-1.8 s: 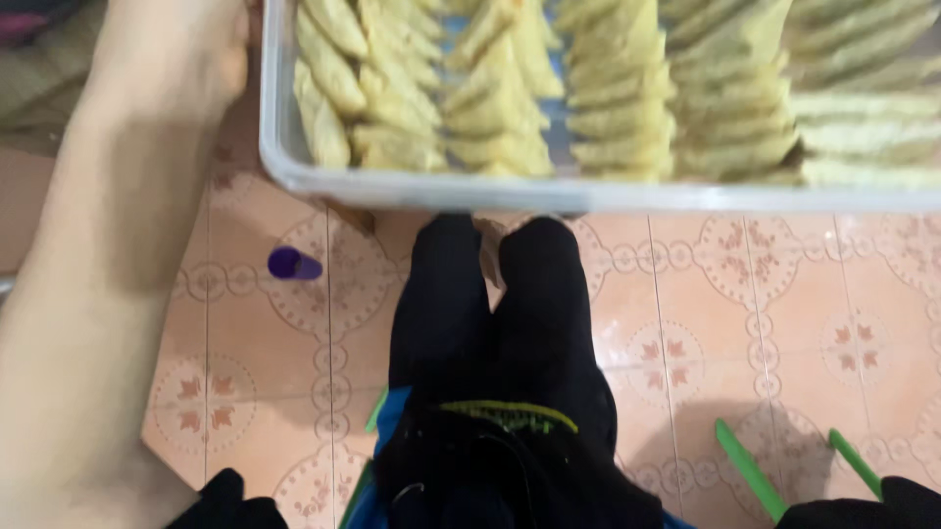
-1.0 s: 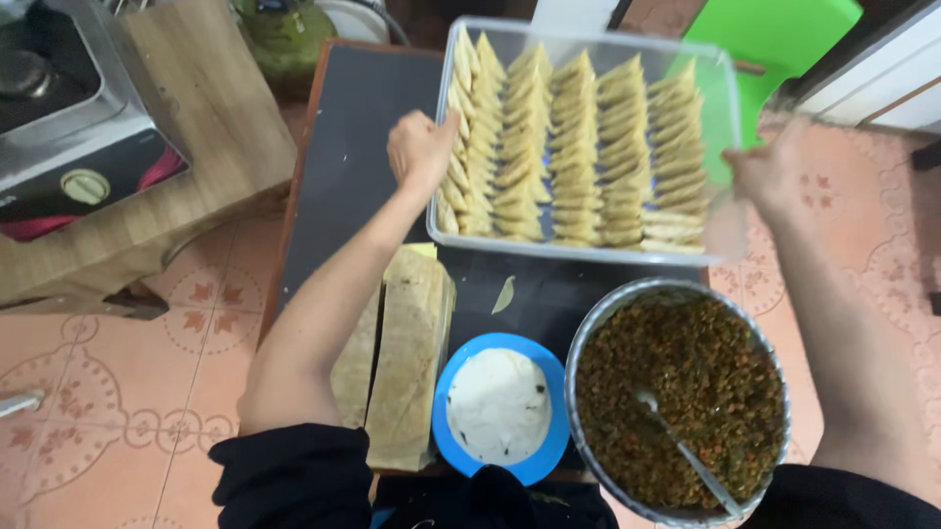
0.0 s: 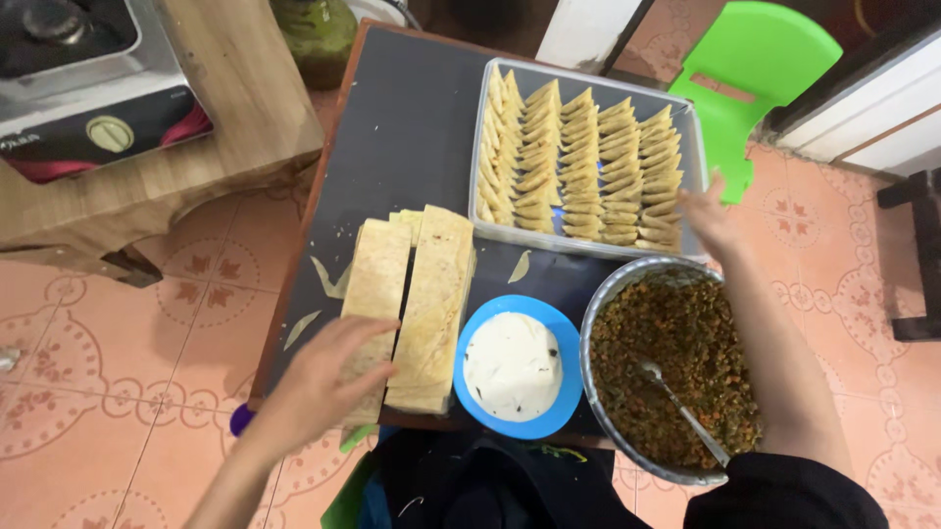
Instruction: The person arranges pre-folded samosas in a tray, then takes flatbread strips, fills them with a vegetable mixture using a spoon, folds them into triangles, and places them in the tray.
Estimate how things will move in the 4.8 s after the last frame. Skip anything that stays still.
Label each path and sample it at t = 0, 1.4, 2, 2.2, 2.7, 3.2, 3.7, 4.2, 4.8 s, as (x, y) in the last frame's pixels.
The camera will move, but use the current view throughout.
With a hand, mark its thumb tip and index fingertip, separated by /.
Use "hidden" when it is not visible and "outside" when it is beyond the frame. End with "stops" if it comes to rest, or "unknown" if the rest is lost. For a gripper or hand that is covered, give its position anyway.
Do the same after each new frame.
flatbread strip (samosa wrapper): (373, 301) (373, 301) (373, 301) (373, 301) (384, 319) (432, 251) (467, 433) (566, 426) (585, 445)
left hand: (394, 365)/(396, 319) (349, 429)/(341, 390) (366, 461)/(350, 420) (317, 471)/(297, 453) (311, 470)/(274, 433) (308, 457)/(272, 422) (408, 449)/(423, 417) (527, 443)/(541, 404) (596, 428)/(610, 360)
right hand: (681, 184)/(717, 160) (613, 165)/(652, 146) (457, 402)/(440, 345) (406, 408)/(374, 365) (332, 454)/(297, 438) (394, 294)/(398, 270) (457, 425)/(455, 377) (562, 444)/(598, 370) (616, 439)/(656, 393)

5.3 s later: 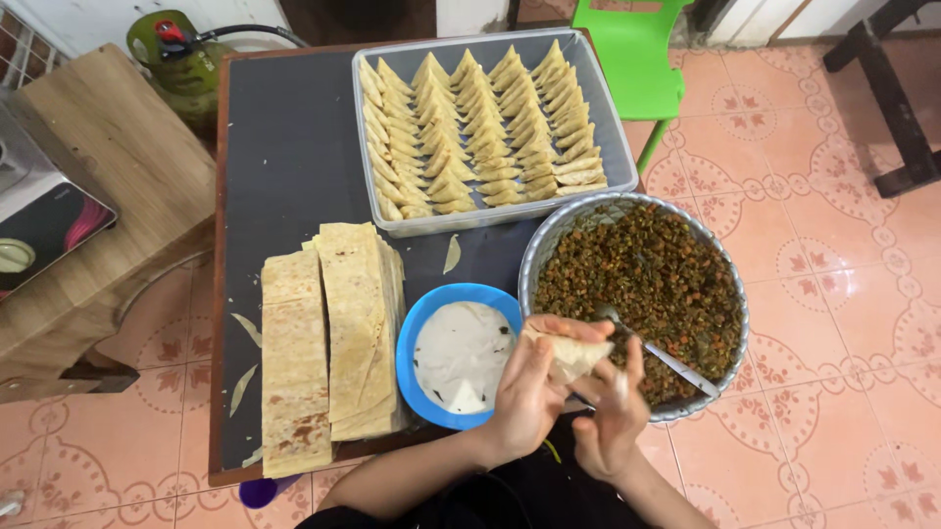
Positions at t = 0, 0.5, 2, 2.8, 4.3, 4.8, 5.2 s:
metal spoon: (659, 353) (659, 353) (662, 365) (689, 352) stops
flatbread strip (samosa wrapper): (570, 357) (609, 445) (533, 369) (563, 348) (620, 374) (635, 361) (613, 383)
left hand: (542, 339)/(570, 332) (565, 448)/(606, 414) (521, 357)/(521, 324) (559, 343)/(559, 315) (607, 373)/(621, 344) (618, 358)/(624, 331) (616, 351)/(632, 318)
right hand: (592, 414)/(627, 351) (642, 415)/(673, 371) (667, 367)/(675, 353) (713, 359)/(727, 333) (663, 417)/(684, 350) (657, 387)/(732, 341) (638, 421)/(617, 389)

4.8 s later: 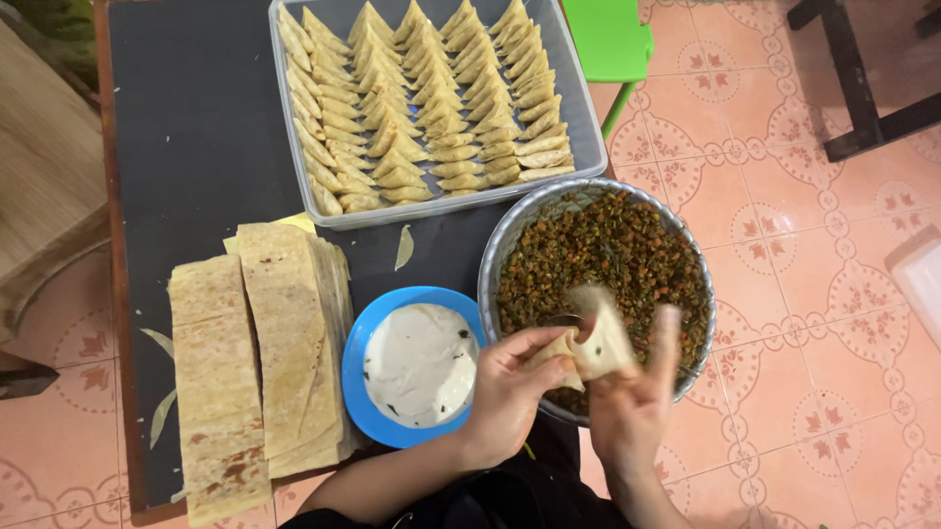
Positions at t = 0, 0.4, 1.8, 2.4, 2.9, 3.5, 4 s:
flatbread strip (samosa wrapper): (588, 347) (568, 370) (498, 389) (384, 372) (422, 428) (397, 393) (431, 450)
left hand: (564, 359)/(570, 328) (562, 353)/(578, 314) (472, 366)/(501, 377) (372, 399)/(370, 351) (408, 449)/(434, 401) (394, 407)/(347, 350) (434, 440)/(404, 338)
right hand: (605, 389)/(678, 337) (590, 418)/(566, 388) (532, 384)/(581, 310) (472, 391)/(433, 383) (477, 397)/(449, 399) (442, 407)/(454, 397) (447, 410)/(426, 367)

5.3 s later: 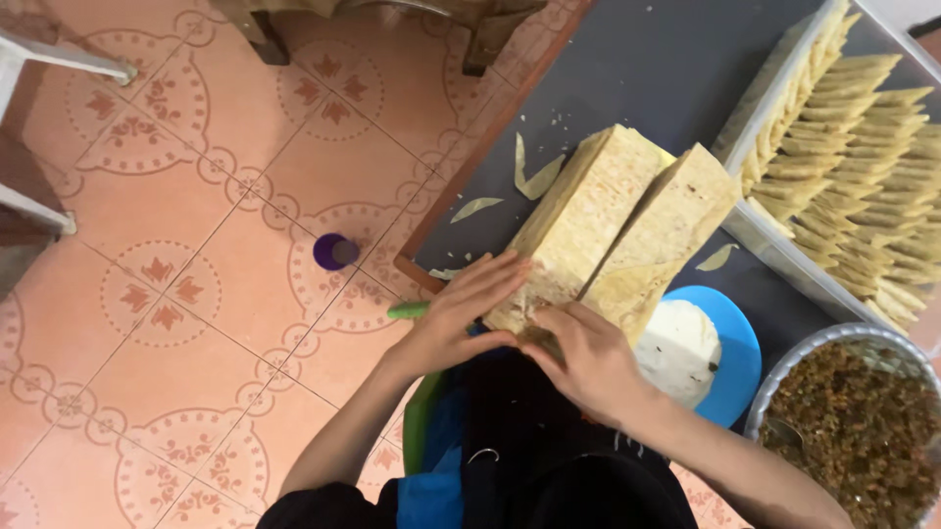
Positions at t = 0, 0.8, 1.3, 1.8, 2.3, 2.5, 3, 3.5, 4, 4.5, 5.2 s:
brown-speckled flatbread strip (samosa wrapper): (584, 228) (575, 233) (574, 228) (571, 234) (673, 141) (728, 127) (697, 432) (790, 426) (815, 479) (853, 472) outside
left hand: (518, 346)/(526, 268) (517, 329)/(511, 251) (511, 338)/(502, 249) (512, 331)/(505, 248) (514, 320)/(517, 263) (522, 320)/(532, 280) (678, 412)/(723, 401) (735, 413)/(766, 390) (812, 445)/(864, 400) (830, 432)/(867, 448) outside
right hand: (529, 346)/(548, 313) (541, 320)/(557, 277) (517, 333)/(531, 296) (540, 310)/(542, 295) (802, 114)/(763, 127) (906, 104)/(901, 99) (794, 407)/(864, 392) (756, 427)/(809, 365) (793, 468)/(854, 443) (821, 528)/(895, 517) outside

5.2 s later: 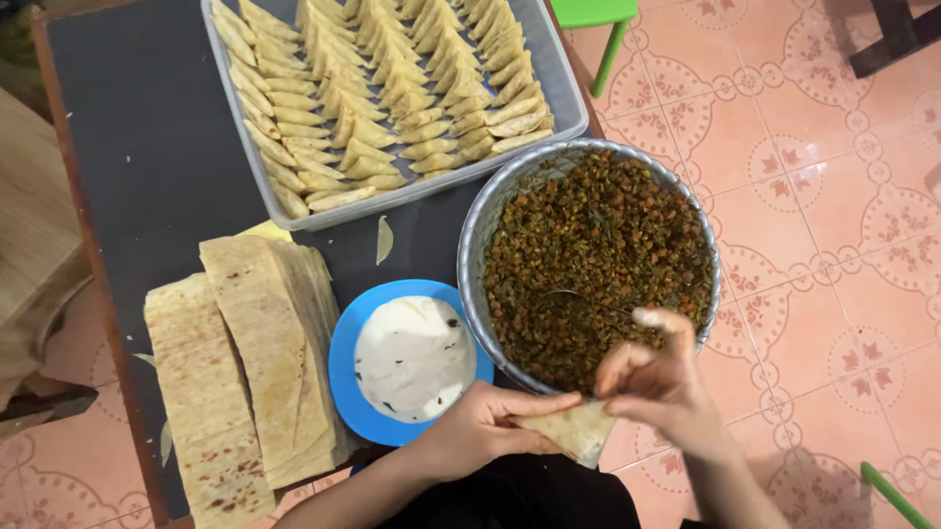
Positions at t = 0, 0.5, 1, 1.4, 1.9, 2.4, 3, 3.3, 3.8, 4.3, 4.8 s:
metal spoon: (617, 316) (624, 268) (615, 306) (638, 310) (636, 326) (651, 294) stops
brown-speckled flatbread strip (samosa wrapper): (576, 429) (488, 302) (478, 301) (492, 300) (573, 300) (579, 312) (586, 327) (573, 325) (556, 382) (556, 339) (407, 357)
left hand: (547, 442)/(576, 399) (476, 335)/(473, 290) (457, 321)/(452, 282) (473, 317)/(469, 279) (544, 312)/(555, 275) (551, 328)/(561, 291) (573, 351)/(583, 310) (570, 337)/(578, 298) (550, 325)/(573, 290) (528, 376)/(534, 389) (413, 413)/(413, 352)
right hand: (606, 403)/(637, 318) (677, 287)/(654, 268) (633, 304)/(637, 284) (669, 312)/(678, 284) (670, 357)/(690, 383) (630, 373)/(655, 340) (627, 379)/(634, 331) (636, 361)/(678, 316) (591, 372)/(560, 363) (566, 363)/(613, 341) (450, 368)/(448, 282)

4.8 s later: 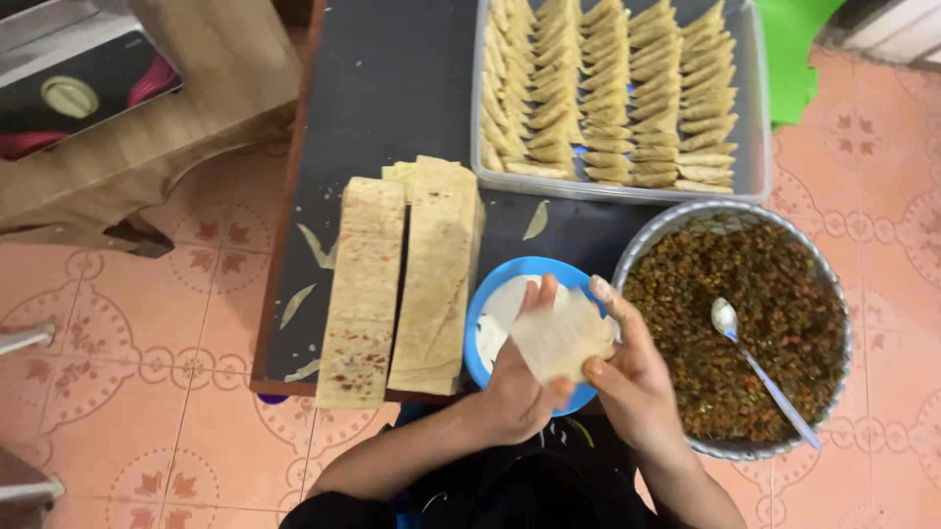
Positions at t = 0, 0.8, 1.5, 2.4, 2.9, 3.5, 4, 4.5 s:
brown-speckled flatbread strip (samosa wrapper): (560, 335) (500, 352) (476, 339) (505, 382) (481, 349) (508, 361) (541, 325) (568, 155)
left hand: (576, 382)/(590, 330) (469, 349)/(489, 371) (459, 358)/(469, 326) (495, 396)/(519, 356) (498, 365)/(481, 285) (501, 345)/(511, 289) (487, 393)/(476, 309) (352, 431)/(354, 403)
right hand: (586, 363)/(601, 288) (517, 370)/(532, 315) (573, 381)/(528, 356) (582, 371)/(539, 373) (530, 378)/(551, 363) (536, 382)/(567, 383) (570, 319)/(574, 286) (559, 161)/(566, 131)

